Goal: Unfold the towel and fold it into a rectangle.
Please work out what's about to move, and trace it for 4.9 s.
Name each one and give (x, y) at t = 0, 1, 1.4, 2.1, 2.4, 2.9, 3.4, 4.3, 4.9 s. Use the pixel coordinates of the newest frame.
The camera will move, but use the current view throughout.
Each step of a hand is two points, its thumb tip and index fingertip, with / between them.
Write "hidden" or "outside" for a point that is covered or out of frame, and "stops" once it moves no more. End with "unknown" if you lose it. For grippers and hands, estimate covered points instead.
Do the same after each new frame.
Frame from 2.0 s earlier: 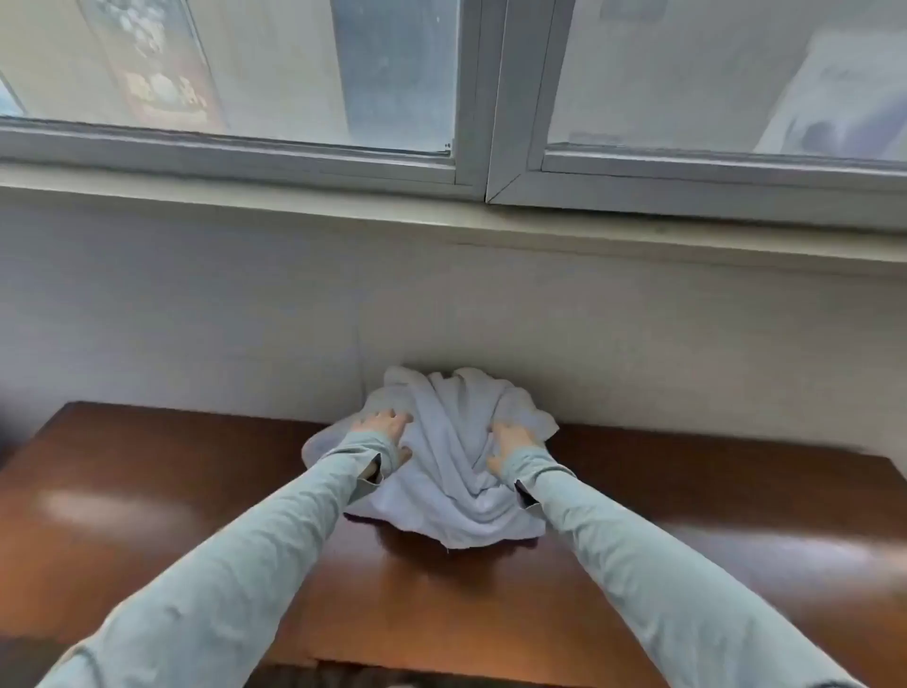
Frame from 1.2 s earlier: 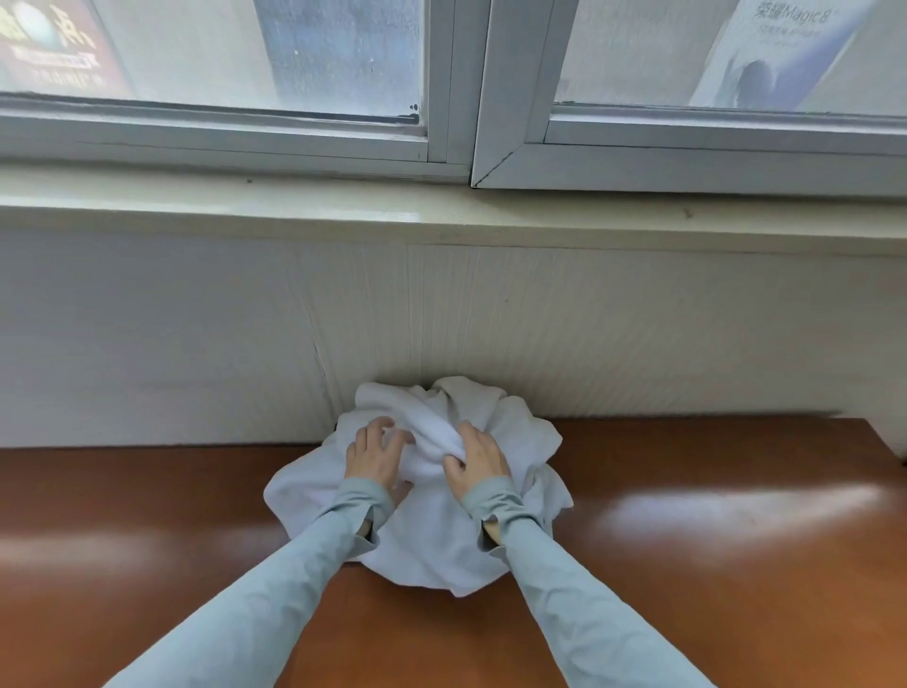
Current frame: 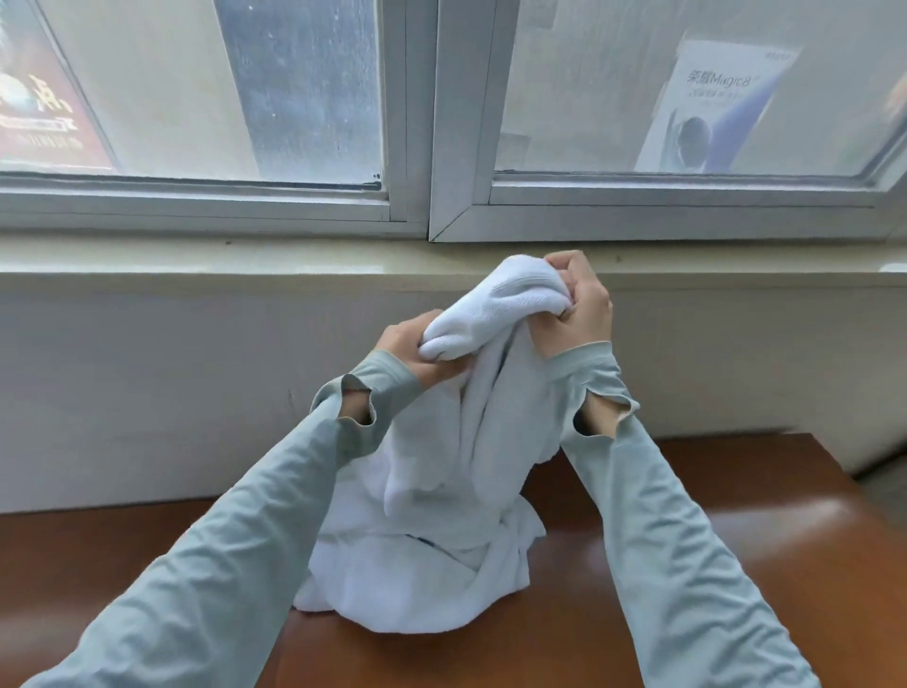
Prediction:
white towel: (475, 390) (742, 492) (758, 520) (733, 533) (746, 531) (710, 548) (729, 538) (735, 537) (737, 538)
left hand: (474, 360)/(465, 340) (664, 505)/(652, 483) (684, 532)/(661, 524) (681, 518)/(629, 502) (642, 524)/(652, 528) (623, 559)/(595, 540) (648, 536)/(640, 555) (627, 518)/(625, 535) (649, 532)/(640, 536)
right hand: (536, 292)/(535, 273) (772, 458)/(763, 450) (691, 555)/(674, 493) (701, 481)/(706, 461) (675, 550)/(671, 523) (689, 489)/(680, 486) (664, 534)/(650, 522) (688, 552)/(663, 530) (679, 551)/(686, 546)

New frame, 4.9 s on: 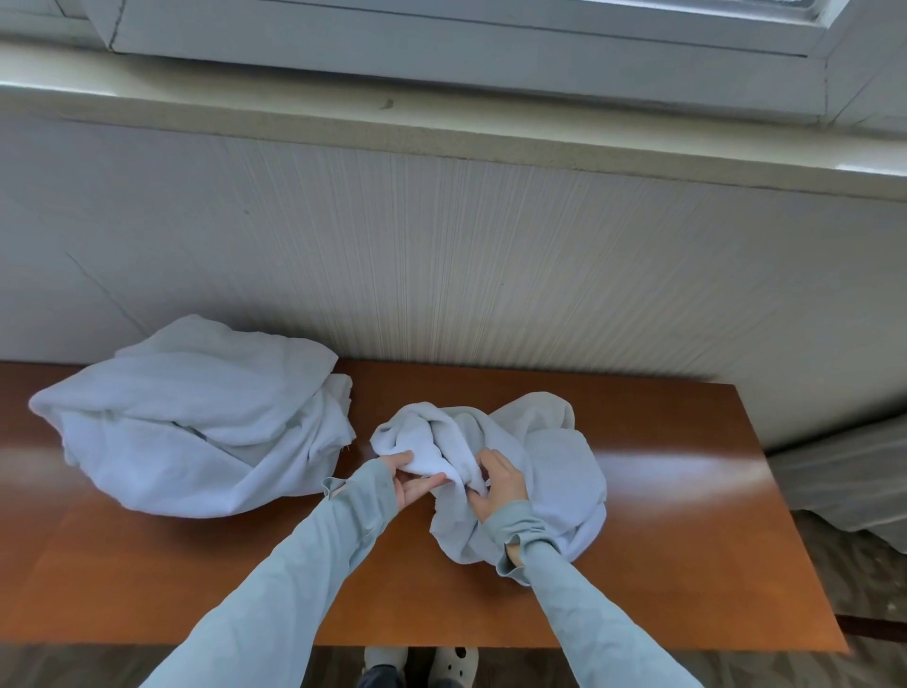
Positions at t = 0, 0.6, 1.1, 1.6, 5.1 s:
white towel: (507, 475) (505, 476) (496, 468) (544, 372) (550, 467)
right hand: (462, 481)/(470, 476) (439, 497)/(444, 486) (523, 460)/(534, 428) (625, 318)/(640, 284) (728, 512)/(726, 499)

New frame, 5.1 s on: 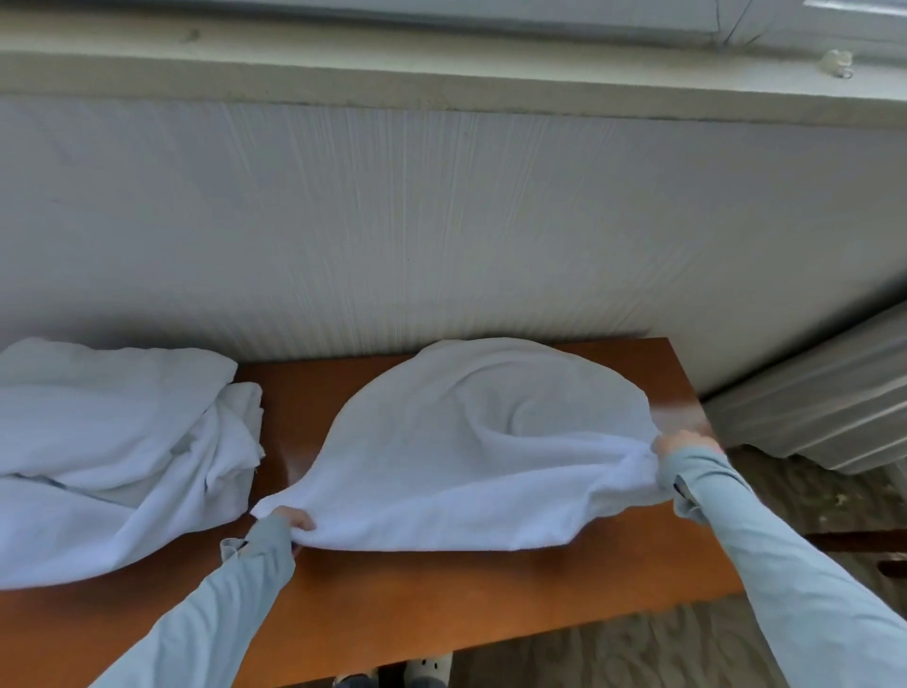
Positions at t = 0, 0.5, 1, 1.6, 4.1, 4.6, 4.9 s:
white towel: (489, 451) (481, 462) (486, 464) (478, 466) (476, 482) (484, 478) (484, 460)
right hand: (666, 472)/(664, 457) (618, 491)/(627, 485) (589, 462)/(607, 460) (649, 394)/(659, 371) (561, 408)/(579, 378) unknown

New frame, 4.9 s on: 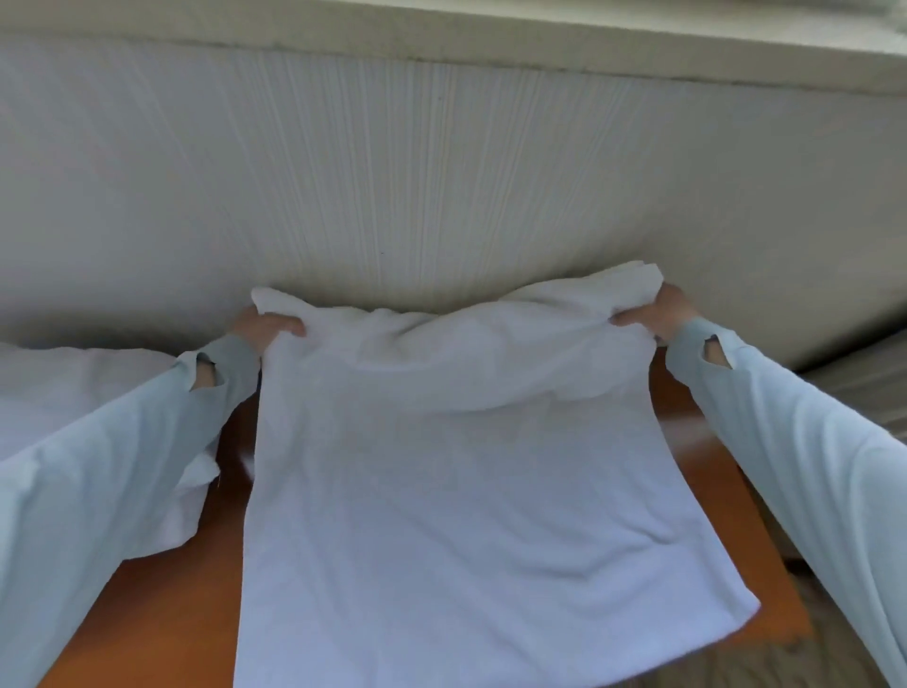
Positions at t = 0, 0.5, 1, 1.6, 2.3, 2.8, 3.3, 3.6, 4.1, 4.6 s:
white towel: (468, 482) (476, 516) (473, 571) (496, 607) (479, 567) (484, 575) (487, 570) (474, 524) (476, 515) (476, 515)
right hand: (608, 323)/(627, 297) (652, 352)/(655, 341) (702, 554)/(678, 548) (763, 588)/(750, 588) (707, 547)/(699, 540) (619, 436)/(652, 417) (629, 434)/(628, 421) (634, 406)/(642, 391) (586, 426)/(601, 399) (301, 446)/(298, 407)

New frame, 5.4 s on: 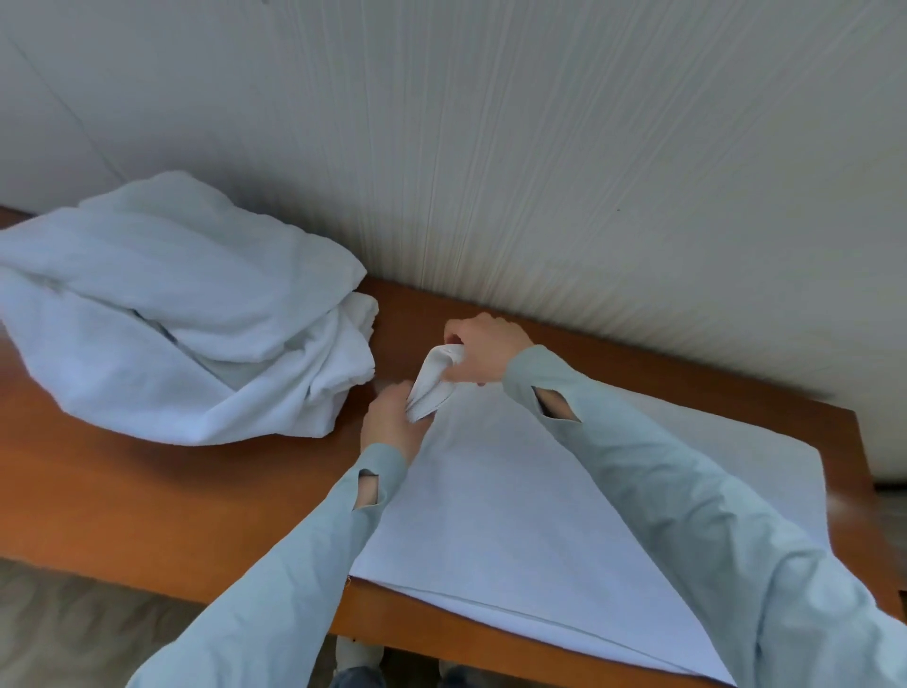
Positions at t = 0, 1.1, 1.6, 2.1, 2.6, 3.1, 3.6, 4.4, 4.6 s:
white towel: (595, 511) (589, 501) (647, 529) (648, 522) (653, 519) (618, 523) (609, 527) (596, 520) (596, 520)
left hand: (427, 406)/(420, 407) (379, 507)/(337, 484) (528, 562)/(521, 546) (560, 572)/(556, 548) (505, 468)/(485, 449) (478, 483)/(457, 460) (588, 518)/(576, 468) (586, 540)/(585, 494) (688, 639)/(680, 586)
right hand: (447, 371)/(453, 350) (439, 362)/(422, 328) (561, 364)/(549, 370) (592, 380)/(594, 362) (582, 404)/(594, 372) (519, 442)/(540, 406) (521, 492)/(510, 514) (632, 447)/(635, 427) (682, 528)/(676, 516)

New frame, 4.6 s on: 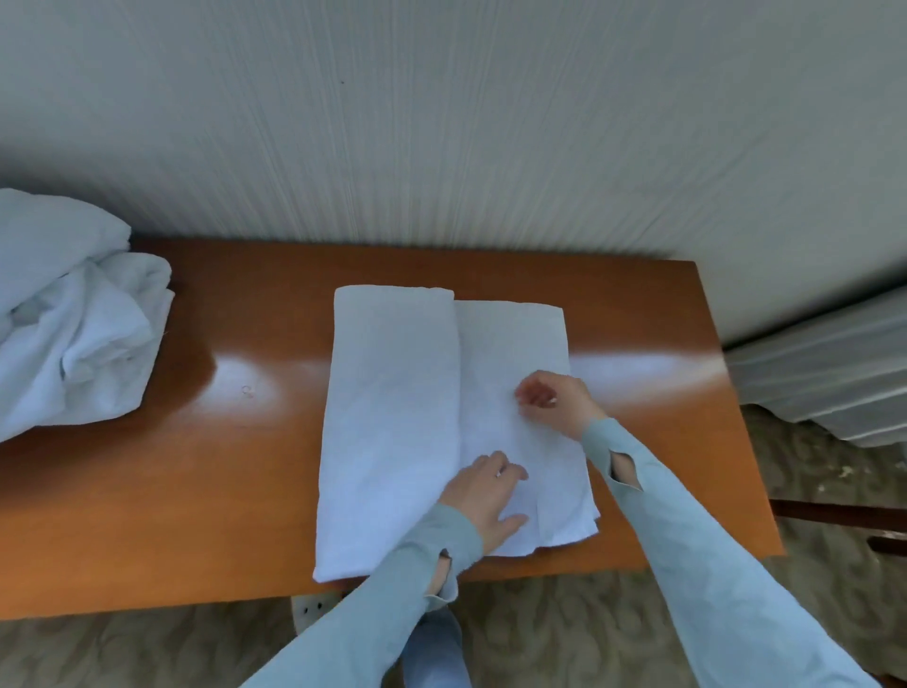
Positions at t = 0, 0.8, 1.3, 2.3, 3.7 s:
white towel: (451, 423) (451, 423) (453, 429) (456, 431) (470, 430)
left hand: (528, 505)/(524, 460) (377, 397)/(345, 372) (361, 401)/(329, 375) (513, 413)/(479, 392) (440, 396)/(406, 387)
right hand: (527, 408)/(518, 397) (444, 379)/(458, 349) (438, 321)/(430, 295) (530, 321)/(483, 332) (455, 342)/(463, 301)

